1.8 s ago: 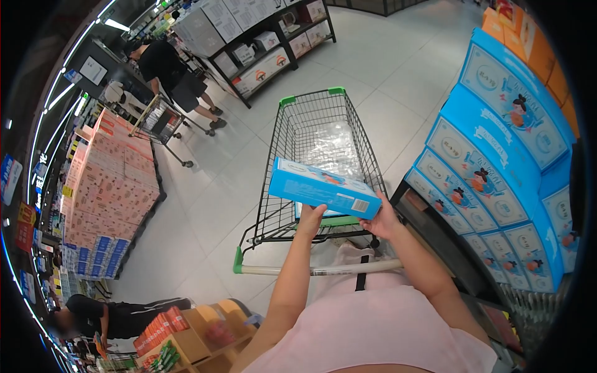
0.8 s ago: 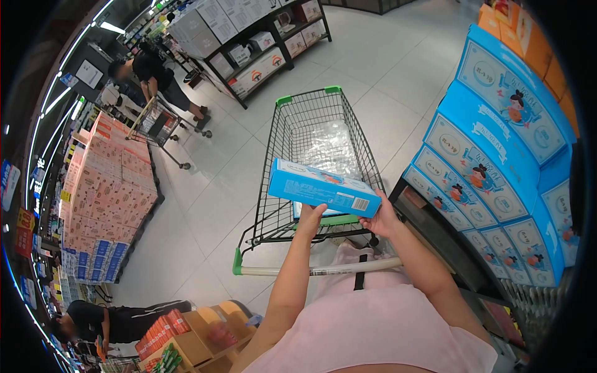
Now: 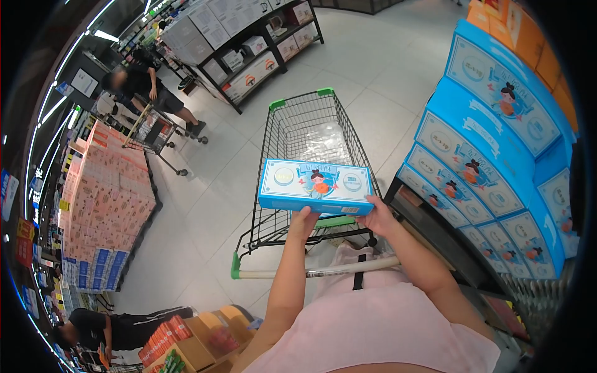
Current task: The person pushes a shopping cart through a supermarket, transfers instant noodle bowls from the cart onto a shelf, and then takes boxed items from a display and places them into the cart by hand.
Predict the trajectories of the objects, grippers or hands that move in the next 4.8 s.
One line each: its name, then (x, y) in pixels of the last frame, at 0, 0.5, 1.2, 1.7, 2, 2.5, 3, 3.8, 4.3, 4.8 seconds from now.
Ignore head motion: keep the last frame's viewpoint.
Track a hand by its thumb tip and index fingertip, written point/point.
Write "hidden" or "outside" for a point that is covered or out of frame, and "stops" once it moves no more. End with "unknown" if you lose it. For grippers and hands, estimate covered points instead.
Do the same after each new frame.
wire shopping cart with green trim: (308, 157) (308, 157) (300, 178) (297, 175) (298, 172) (310, 173) (319, 169) (313, 171) stops
blue snack box with cartoon girl: (315, 186) (299, 199) (311, 188) (290, 200) (292, 202) (294, 197) (354, 215) stops
blue snack box with cartoon girl: (474, 157) (474, 157) (474, 157) (474, 157) (474, 157) (474, 157) (474, 157) (479, 154) (475, 167) (402, 181)
left hand: (307, 208)/(310, 187) (259, 209)/(283, 186) (347, 224)/(339, 228) (351, 224)/(345, 230) (351, 224)/(345, 228) (349, 223)/(344, 223) (343, 195)/(335, 187) (443, 142)/(427, 100) (437, 159)/(427, 118) (329, 174)/(336, 149)
right hand: (368, 194)/(353, 195) (349, 224)/(354, 192) (362, 179)/(368, 179) (331, 195)/(335, 194) (329, 202)/(332, 200) (336, 194)/(336, 195) (372, 239)/(375, 229) (463, 215)/(469, 205) (475, 214)/(477, 207) (458, 242)/(455, 242)

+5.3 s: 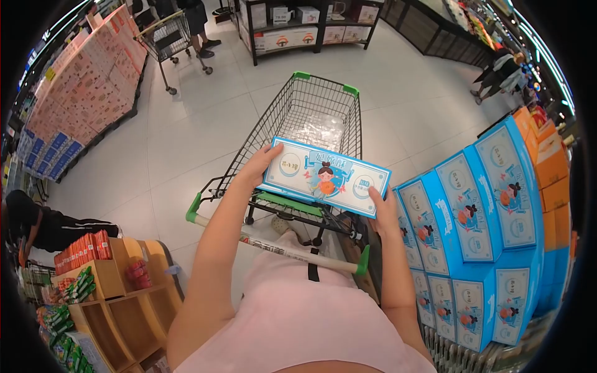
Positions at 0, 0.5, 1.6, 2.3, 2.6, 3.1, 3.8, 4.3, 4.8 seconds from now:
wire shopping cart with green trim: (303, 145) (299, 154) (303, 152) (319, 153) (326, 160) (332, 167) (338, 172) (339, 169) (320, 166)
blue snack box with cartoon girl: (326, 177) (295, 175) (288, 184) (299, 185) (354, 216) stops
blue snack box with cartoon girl: (506, 186) (506, 186) (506, 186) (506, 186) (506, 186) (511, 186) (511, 188) (513, 194) (452, 169)
left hand: (280, 145)/(284, 148) (265, 206)/(265, 202) (272, 205)/(268, 201) (282, 197)/(278, 183) (400, 162)/(404, 138) (494, 154)/(486, 126) (496, 162)/(496, 130) (500, 159)/(495, 134) (403, 126)/(404, 122)
right hand: (370, 188)/(371, 181) (320, 173)/(327, 175) (294, 184)/(307, 176) (346, 240)/(353, 228) (346, 248)/(354, 238) stops

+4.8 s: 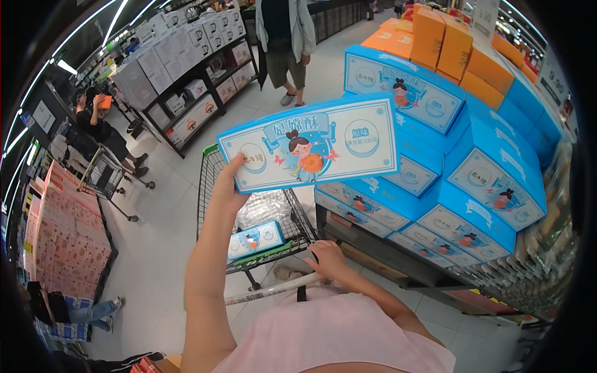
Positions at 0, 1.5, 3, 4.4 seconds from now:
wire shopping cart with green trim: (252, 213) (237, 207) (269, 208) (254, 205)
blue snack box with cartoon girl: (308, 146) (253, 240) (275, 235) (275, 235)
blue snack box with cartoon girl: (403, 88) (403, 88) (403, 88) (307, 110)
left hand: (240, 155)/(250, 147) (230, 240)/(229, 243) (355, 70)/(336, 59) (239, 112)/(246, 108)

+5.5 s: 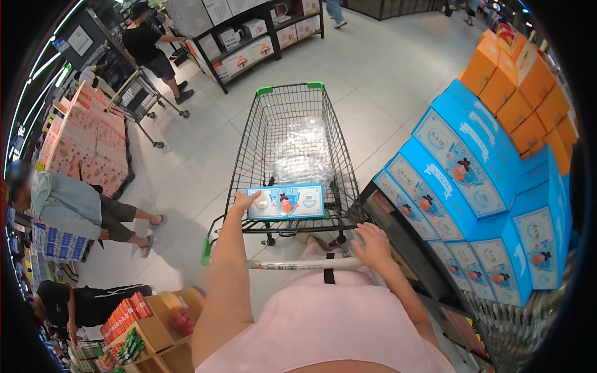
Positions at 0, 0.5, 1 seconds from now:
left hand: (260, 192)/(250, 196) (265, 208)/(252, 191) (266, 257)/(261, 260)

